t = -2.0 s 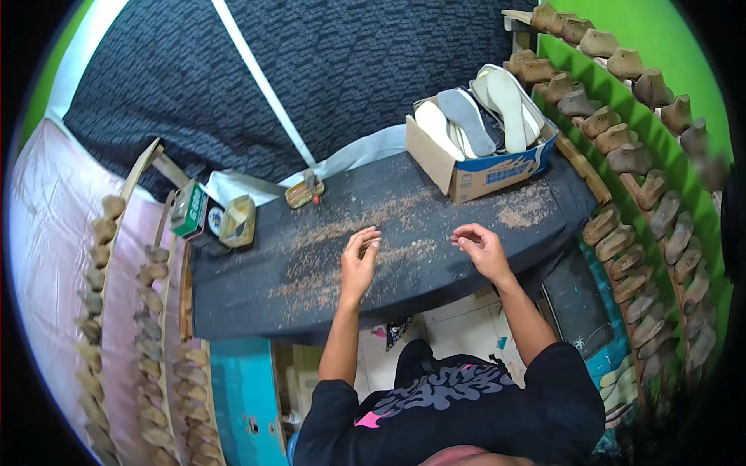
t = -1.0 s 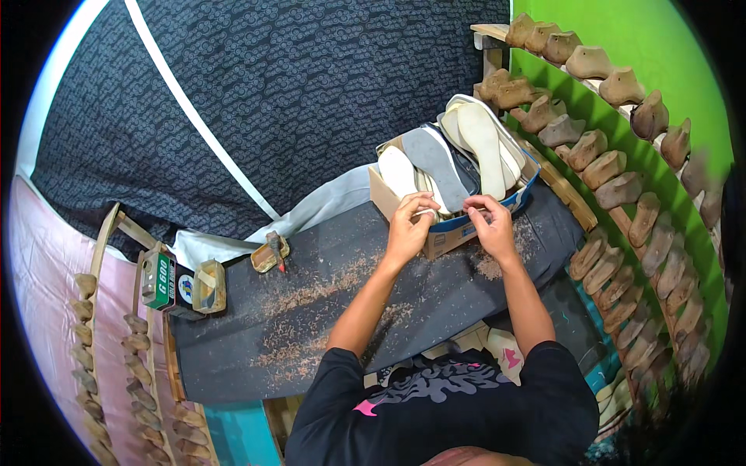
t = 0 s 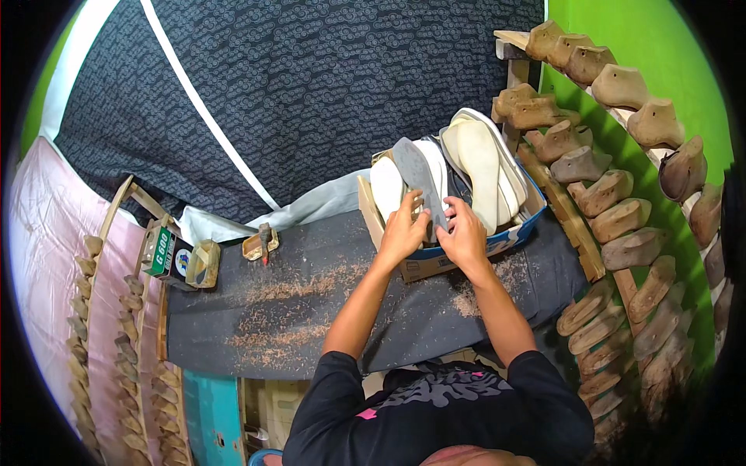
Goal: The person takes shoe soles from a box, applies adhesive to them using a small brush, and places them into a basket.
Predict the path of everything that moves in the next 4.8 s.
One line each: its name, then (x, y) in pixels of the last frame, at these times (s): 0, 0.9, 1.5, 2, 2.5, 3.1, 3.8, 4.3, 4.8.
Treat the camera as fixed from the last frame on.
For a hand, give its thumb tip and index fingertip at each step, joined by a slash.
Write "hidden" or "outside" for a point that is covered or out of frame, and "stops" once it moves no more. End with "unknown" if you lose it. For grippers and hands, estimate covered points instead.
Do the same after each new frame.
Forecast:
grey and brown shoe sole: (421, 186) (270, 256) (232, 277) (241, 285) stops
small red-tipped glue brush: (265, 241) (265, 241) (265, 241) (267, 239) (263, 245) (266, 246) (232, 242) (214, 248) (214, 255)
left hand: (426, 213)/(418, 193) (268, 239)/(273, 234) (229, 270)/(232, 263) (238, 282)/(245, 272) (241, 278)/(246, 269) (239, 274)/(252, 267) (219, 270)/(248, 261) (223, 269)/(251, 264) (224, 269)/(253, 267)
right hand: (438, 230)/(447, 203) (312, 282)/(295, 270) (285, 260)/(277, 251) (291, 254)/(273, 244) (278, 248)/(271, 245) (279, 248)/(274, 244) (248, 238)/(247, 232) (226, 244)/(225, 241) (227, 250)/(225, 249)

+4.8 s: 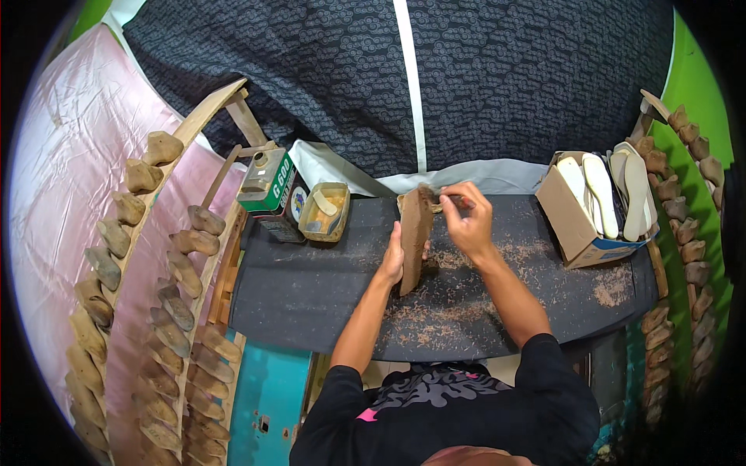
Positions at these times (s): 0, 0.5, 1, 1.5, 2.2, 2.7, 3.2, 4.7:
grey and brown shoe sole: (413, 239) (424, 242) (429, 244) (437, 246) (431, 249) (432, 245) (427, 242) (442, 235)
small red-tipped glue brush: (445, 199) (457, 206) (468, 215) (472, 239) (456, 252) (452, 254) (448, 262) (504, 201)
left hand: (393, 222)/(426, 227) (407, 224)/(435, 232) (415, 223)/(442, 234) (421, 222)/(452, 233) (414, 220)/(445, 226) (414, 211)/(447, 216) (407, 207)/(443, 210) (424, 228)/(441, 220)
right hand: (445, 199)/(444, 196) (454, 202)/(454, 198) (464, 213)/(463, 210) (466, 237)/(469, 233) (456, 254)/(456, 250) (447, 261)/(447, 256) (445, 269)/(445, 264) (500, 207)/(500, 204)

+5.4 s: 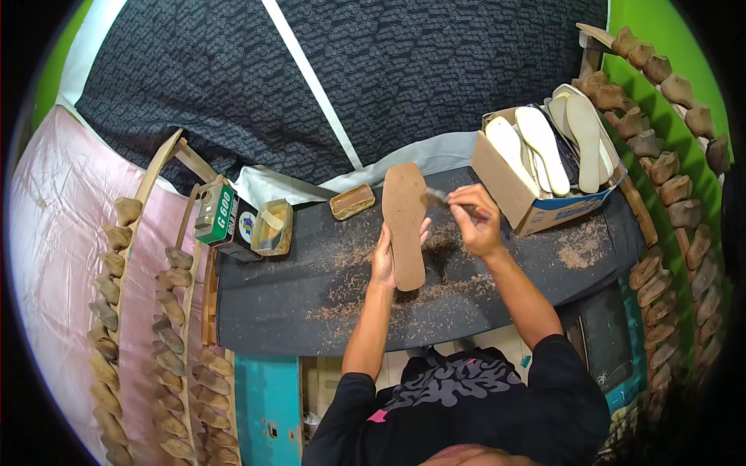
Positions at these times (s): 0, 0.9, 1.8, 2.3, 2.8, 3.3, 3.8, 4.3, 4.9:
grey and brown shoe sole: (404, 224) (435, 227) (422, 216) (404, 218) (398, 217) (395, 209) (389, 209) (396, 215) (394, 223)
small red-tipped glue brush: (451, 203) (480, 271) (460, 236) (448, 257) (447, 271) (475, 241) (464, 261) (463, 247) (455, 238)
left hand: (385, 224)/(400, 208) (417, 227)/(437, 212) (408, 230)/(423, 213) (391, 232)/(410, 214) (384, 231)/(403, 212) (381, 221)/(399, 201) (376, 222)/(389, 201) (384, 232)/(391, 212) (388, 238)/(390, 218)
right hand: (451, 211)/(450, 208) (475, 272)/(476, 269) (454, 243)/(453, 237) (443, 261)/(441, 256) (442, 272)/(440, 268) (465, 244)/(463, 241) (458, 260)/(458, 258) (456, 251)/(455, 247) (445, 239)/(445, 236)

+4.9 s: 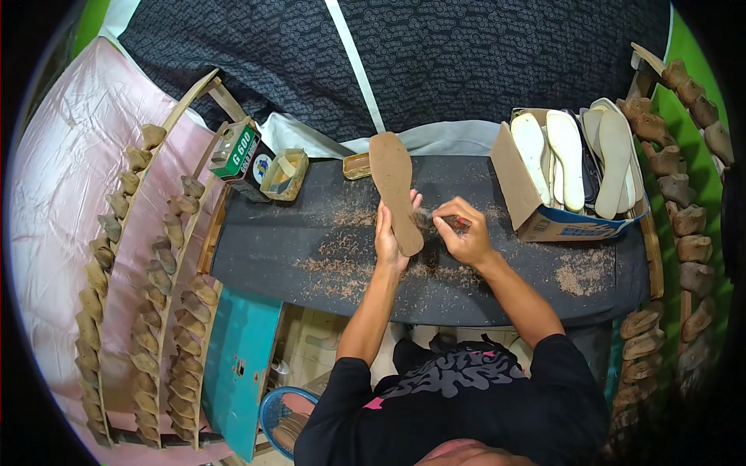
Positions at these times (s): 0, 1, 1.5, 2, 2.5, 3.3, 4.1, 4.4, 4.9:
grey and brown shoe sole: (395, 192) (330, 188) (286, 175) (290, 178) (294, 190) (290, 297) (294, 426) (290, 443) (294, 442)
small red-tipped glue brush: (442, 219) (403, 156) (353, 223) (389, 150) (376, 156) (370, 160) stops
left hand: (384, 205)/(393, 186) (348, 205)/(363, 191) (313, 189)/(322, 175) (317, 194)/(326, 180) (323, 205)/(334, 193) (311, 300)/(312, 286) (307, 423)/(301, 417) (307, 439)/(301, 434) (310, 441)/(309, 439)
right hand: (438, 220)/(439, 216) (389, 159)/(387, 153) (350, 218)/(347, 214) (383, 158)/(379, 152) (374, 181)/(369, 169) (336, 294)/(331, 276) (313, 413)/(304, 397) (307, 433)/(299, 419) (315, 435)/(307, 423)

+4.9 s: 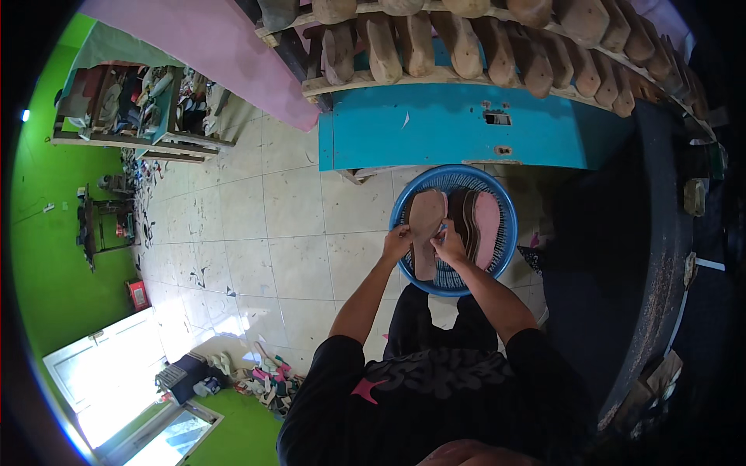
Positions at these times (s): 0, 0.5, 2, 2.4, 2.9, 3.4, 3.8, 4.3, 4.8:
grey and brown shoe sole: (425, 232) (419, 227) (525, 313) hidden hidden hidden hidden hidden hidden
left hand: (412, 234)/(408, 226) (412, 239)/(405, 225) (619, 301)/(625, 294) (652, 351)/(655, 349) (670, 369)/(670, 370) (666, 385)/(665, 386) (656, 393)/(657, 392) (657, 389)/(659, 386) (668, 391)/(675, 381)
right hand: (431, 240)/(441, 221) (429, 242)/(439, 220) (619, 364)/(624, 359) (622, 414)/(625, 412) (633, 419)/(635, 419) (637, 424)/(638, 423) (646, 409)/(649, 409) (647, 399)/(654, 399) (653, 403)/(661, 405)

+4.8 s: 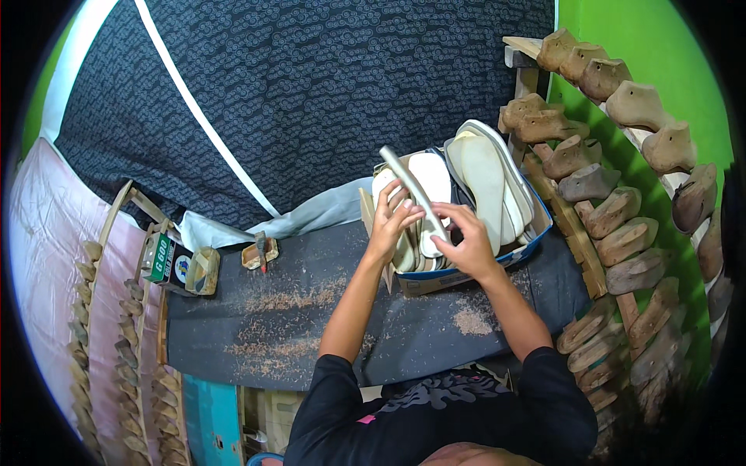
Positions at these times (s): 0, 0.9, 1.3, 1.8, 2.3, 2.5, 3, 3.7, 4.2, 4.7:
small red-tipped glue brush: (261, 250) (261, 250) (261, 250) (261, 250) (262, 249) (262, 248) (264, 257) (265, 256) (263, 248) (228, 261)
white and brown shoe sole: (415, 195) (302, 243) (243, 281) (234, 293) stops
left hand: (409, 203)/(399, 182) (280, 237)/(309, 218) (230, 276)/(253, 261) (216, 283)/(238, 273) (219, 280)/(240, 273) (222, 280)/(244, 273) (226, 280)/(248, 275) (228, 281)/(250, 277) (222, 283)/(245, 276) (221, 282)/(244, 275)
right hand: (435, 238)/(436, 207) (337, 292)/(321, 276) (266, 316)/(254, 301) (286, 272)/(277, 258) (287, 258)/(270, 244) (283, 255)/(268, 244) (280, 258)/(274, 252) (280, 258)/(275, 251) (279, 246)/(282, 240) (246, 259)/(245, 253)

